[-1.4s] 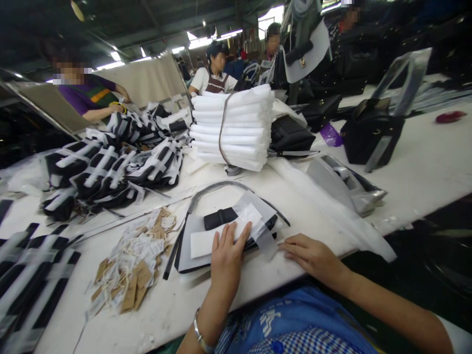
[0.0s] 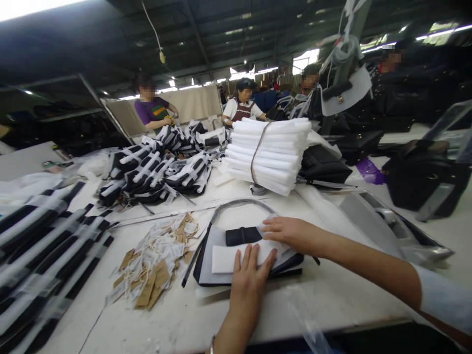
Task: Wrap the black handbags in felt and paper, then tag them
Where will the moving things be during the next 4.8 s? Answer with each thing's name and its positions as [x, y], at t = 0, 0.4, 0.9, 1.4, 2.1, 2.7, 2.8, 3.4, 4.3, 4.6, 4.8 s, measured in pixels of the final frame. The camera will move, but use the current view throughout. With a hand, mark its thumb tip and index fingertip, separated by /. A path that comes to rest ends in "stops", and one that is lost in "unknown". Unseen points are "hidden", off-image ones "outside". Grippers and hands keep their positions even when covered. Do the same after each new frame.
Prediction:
translucent wrapping strip: [271, 246] [278, 233] [277, 237] [292, 271] [292, 270] [287, 259] [289, 261] [291, 280] [309, 336] [315, 341] [315, 341]
left hand: [261, 265]/[273, 251] [266, 265]/[273, 249] [265, 266]/[272, 251] [264, 269]/[275, 252] [274, 283]/[285, 262] [270, 279]/[284, 261] [267, 279]/[283, 260] [262, 285]/[284, 260] [261, 287]/[285, 260] [261, 284]/[284, 261] [270, 289]/[284, 259]
right hand: [278, 238]/[264, 243] [294, 235]/[279, 237] [294, 245]/[277, 247] [308, 269]/[286, 261] [298, 274]/[290, 266] [261, 233]/[262, 233] [272, 233]/[266, 229] [305, 324]/[285, 310] outside/[309, 351] [309, 280]/[295, 268] [305, 276]/[285, 271]

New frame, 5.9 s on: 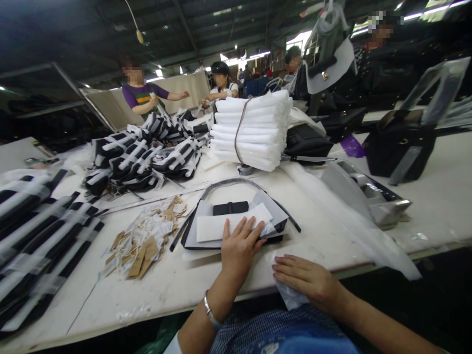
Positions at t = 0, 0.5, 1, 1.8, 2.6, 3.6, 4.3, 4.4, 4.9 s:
translucent wrapping strip: [288, 288] [288, 289] [280, 253] [263, 221] [260, 209] [263, 214] stops
piece of clear tape: hidden hidden hidden hidden hidden hidden [408, 220] [408, 218] [362, 226]
left hand: [263, 238]/[263, 223] [257, 236]/[264, 223] [260, 236]/[264, 225] [256, 234]/[259, 230] stops
right hand: [294, 282]/[274, 276] [301, 299]/[279, 289] [291, 244]/[268, 243] [256, 216]/[258, 212] [264, 200]/[261, 195] [401, 156]/[399, 171] [418, 220]/[408, 227] [417, 221]/[408, 226] [374, 229]/[362, 227]

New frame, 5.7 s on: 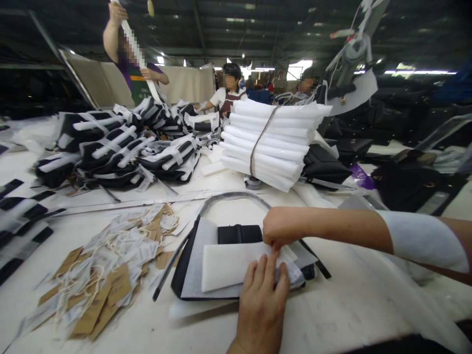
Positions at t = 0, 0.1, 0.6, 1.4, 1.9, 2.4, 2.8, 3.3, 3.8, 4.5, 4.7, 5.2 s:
black handbag with white padding: [240, 262] [240, 262] [240, 262] [240, 262] [240, 262] [240, 262] [240, 262] [240, 262] [248, 259] [245, 266] [254, 272] [239, 274]
translucent wrapping strip: [290, 265] [290, 263] [287, 263] [285, 259] [288, 262] [282, 254] [287, 256] [279, 242] [286, 249] [284, 234] [292, 238] [280, 241]
piece of clear tape: [277, 254] [276, 253] [274, 250] [268, 238] [272, 247] [269, 243] hidden hidden hidden hidden hidden hidden
left hand: [283, 286]/[284, 267] [284, 287]/[287, 269] [284, 284]/[286, 269] [286, 285]/[286, 269] [283, 277]/[286, 272] [280, 271]/[282, 266] [282, 280]/[286, 269] [245, 295]/[252, 264] [212, 285]/[224, 266] [234, 313]/[240, 283] [235, 331]/[242, 292] [229, 327]/[245, 305]
right hand: [277, 248]/[277, 247] [276, 250]/[276, 247] [272, 252]/[269, 234] [264, 236]/[261, 226] [275, 260]/[253, 227] [268, 245]/[254, 235] [264, 222]/[257, 221] [281, 277]/[266, 255] [292, 299]/[276, 284] [287, 317]/[277, 301] [290, 318]/[268, 295] [283, 343]/[260, 308]

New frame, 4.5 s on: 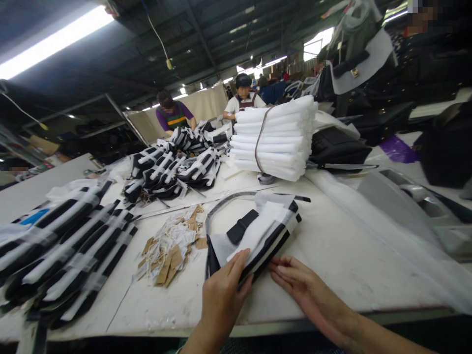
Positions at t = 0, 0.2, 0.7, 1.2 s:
translucent wrapping strip: [281, 213] [287, 216] [284, 222] [287, 222]
left hand: [245, 270]/[248, 250] [246, 280]/[248, 255] [248, 286]/[254, 266] [243, 281]/[249, 264]
right hand: [282, 271]/[277, 263] [286, 274]/[271, 259] [276, 284]/[262, 266] [280, 295]/[265, 277]

